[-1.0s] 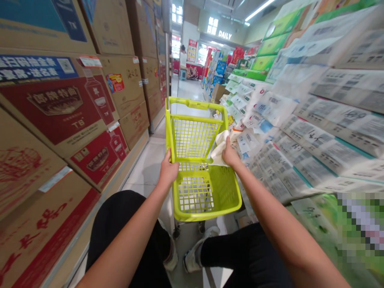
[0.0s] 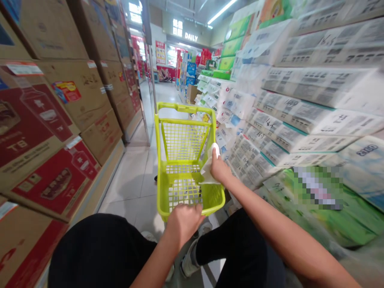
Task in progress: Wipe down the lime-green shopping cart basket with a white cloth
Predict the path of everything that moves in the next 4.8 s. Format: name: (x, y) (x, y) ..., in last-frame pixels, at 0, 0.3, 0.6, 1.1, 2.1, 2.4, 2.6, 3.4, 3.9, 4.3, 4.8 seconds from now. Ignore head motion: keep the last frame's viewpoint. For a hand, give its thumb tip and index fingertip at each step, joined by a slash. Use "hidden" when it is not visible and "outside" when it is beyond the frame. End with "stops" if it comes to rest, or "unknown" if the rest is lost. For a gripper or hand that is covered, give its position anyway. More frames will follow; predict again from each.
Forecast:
lime-green shopping cart: (187, 162) (187, 163) (185, 162) (186, 161) (185, 157) (185, 158) (188, 158) (184, 156) (187, 159) (181, 157) (174, 153)
white cloth: (211, 166) (207, 135) (206, 129) (210, 165) (205, 152) (208, 173) (210, 170) (208, 177) (206, 147) (199, 139) (200, 171)
left hand: (202, 216)/(196, 214) (199, 216)/(195, 215) (194, 214)/(191, 214) (202, 213)/(198, 213) (197, 207)/(193, 207) (198, 208)/(194, 207) (201, 210)/(198, 210) (196, 208)/(195, 211) (199, 210)/(198, 213) (194, 208)/(191, 210) (192, 203)/(188, 202)
right hand: (213, 165)/(215, 149) (209, 132)/(215, 122) (207, 127)/(214, 117) (215, 170)/(216, 153) (210, 151)/(214, 139) (213, 175)/(217, 158) (215, 169)/(217, 153) (211, 181)/(217, 162) (210, 146)/(216, 134) (200, 144)/(207, 128) (204, 178)/(201, 158)

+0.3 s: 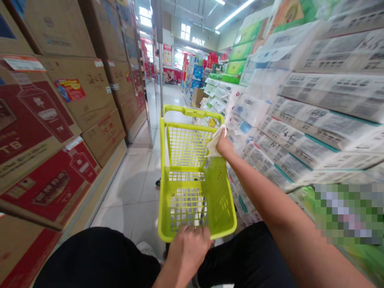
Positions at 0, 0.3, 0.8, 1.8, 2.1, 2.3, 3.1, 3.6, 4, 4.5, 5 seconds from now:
lime-green shopping cart: (194, 174) (192, 173) (193, 172) (192, 167) (193, 169) (196, 169) (191, 167) (195, 169) (187, 166) (180, 163) (180, 162)
white cloth: (215, 142) (214, 136) (219, 177) (213, 161) (217, 187) (219, 183) (218, 192) (215, 156) (207, 147) (209, 183) (202, 147)
left hand: (207, 240)/(203, 238) (202, 237)/(198, 237) (212, 238)/(207, 237) (206, 229)/(201, 229) (208, 231)/(202, 229) (211, 233)/(207, 233) (204, 231)/(203, 233) (208, 233)/(207, 236) (202, 230)/(199, 232) (200, 223)/(196, 222) (199, 223)/(193, 223)
right hand: (218, 140)/(225, 128) (216, 134)/(224, 123) (225, 183)/(227, 164) (219, 161)/(224, 148) (223, 190)/(228, 170) (225, 182)/(228, 164) (221, 197)/(228, 175) (218, 155)/(225, 142) (207, 152)/(216, 134) (213, 192)/(210, 170) (204, 147)/(205, 134)

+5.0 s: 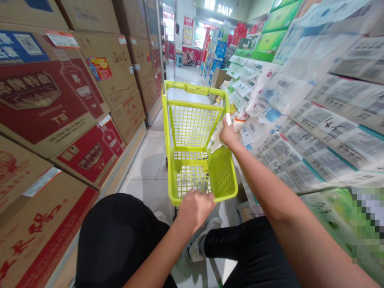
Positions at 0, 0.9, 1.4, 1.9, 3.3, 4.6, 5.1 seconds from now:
lime-green shopping cart: (197, 146) (197, 145) (198, 146) (204, 145) (205, 146) (205, 147) (193, 142)
white cloth: (220, 134) (221, 154) (221, 135) (228, 172) (229, 163) (229, 136) (219, 163)
left hand: (212, 204)/(206, 203) (215, 203)/(211, 202) (212, 206)/(207, 205) (215, 203)/(211, 200) (214, 203)/(213, 205) (212, 204)/(212, 206) (208, 197)/(205, 199)
right hand: (222, 133)/(225, 119) (224, 155)/(222, 139) (220, 141)/(221, 131) (230, 178)/(226, 167) (232, 162)/(234, 144) (230, 139)/(232, 127) (219, 168)/(218, 160)

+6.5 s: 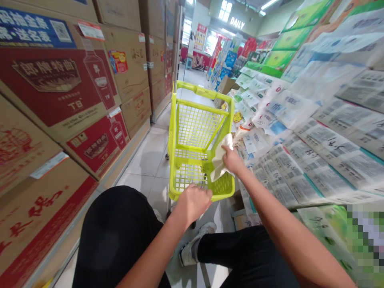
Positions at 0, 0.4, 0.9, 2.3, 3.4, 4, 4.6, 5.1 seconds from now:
lime-green shopping cart: (200, 143) (199, 142) (201, 144) (208, 146) (209, 144) (207, 142) (210, 150) (203, 143)
white cloth: (221, 157) (220, 141) (226, 167) (228, 165) (228, 160) (227, 155) (231, 143) (224, 162)
left hand: (210, 202)/(206, 199) (205, 201)/(201, 198) (212, 201)/(209, 200) (214, 206)/(213, 208) (217, 202)/(216, 203) (215, 199)/(212, 200) (216, 210)/(215, 213) (211, 203)/(207, 200)
right hand: (226, 154)/(223, 145) (223, 142)/(221, 135) (230, 174)/(226, 163) (232, 165)/(228, 154) (231, 162)/(231, 148) (226, 157)/(226, 151) (231, 144)/(235, 134) (222, 164)/(223, 158)

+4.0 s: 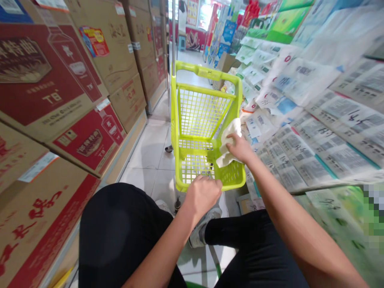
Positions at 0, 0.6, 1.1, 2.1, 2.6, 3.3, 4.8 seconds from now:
lime-green shopping cart: (206, 130) (210, 138) (202, 130) (202, 130) (204, 130) stops
white cloth: (229, 142) (233, 129) (226, 150) (226, 157) (228, 151) (229, 134) (228, 148)
left hand: (218, 190)/(215, 191) (219, 201)/(218, 204) (213, 194)/(209, 192) (212, 192)/(207, 189) (219, 193)/(214, 190) stops
right hand: (228, 144)/(227, 138) (232, 130)/(237, 118) (224, 152)/(225, 146) (226, 160)/(224, 152) (232, 149)/(231, 135) (228, 138)/(230, 129) (232, 151)/(241, 132)

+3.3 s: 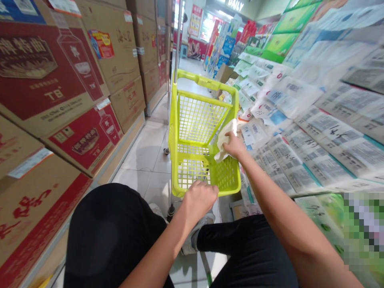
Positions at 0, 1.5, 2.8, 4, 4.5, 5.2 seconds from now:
lime-green shopping cart: (203, 136) (204, 136) (207, 139) (215, 148) (215, 144) (209, 141)
white cloth: (226, 140) (225, 153) (228, 152) (228, 189) (237, 180) (215, 180)
left hand: (212, 194)/(211, 195) (214, 196)/(210, 193) (214, 201)/(209, 199) (179, 165)/(179, 150) (181, 173)/(180, 161) (185, 173)/(179, 164)
right hand: (224, 144)/(227, 135) (228, 156)/(237, 138) (229, 156)/(238, 138) (233, 206)/(227, 196) (211, 198)/(218, 195) (224, 181)/(219, 167)

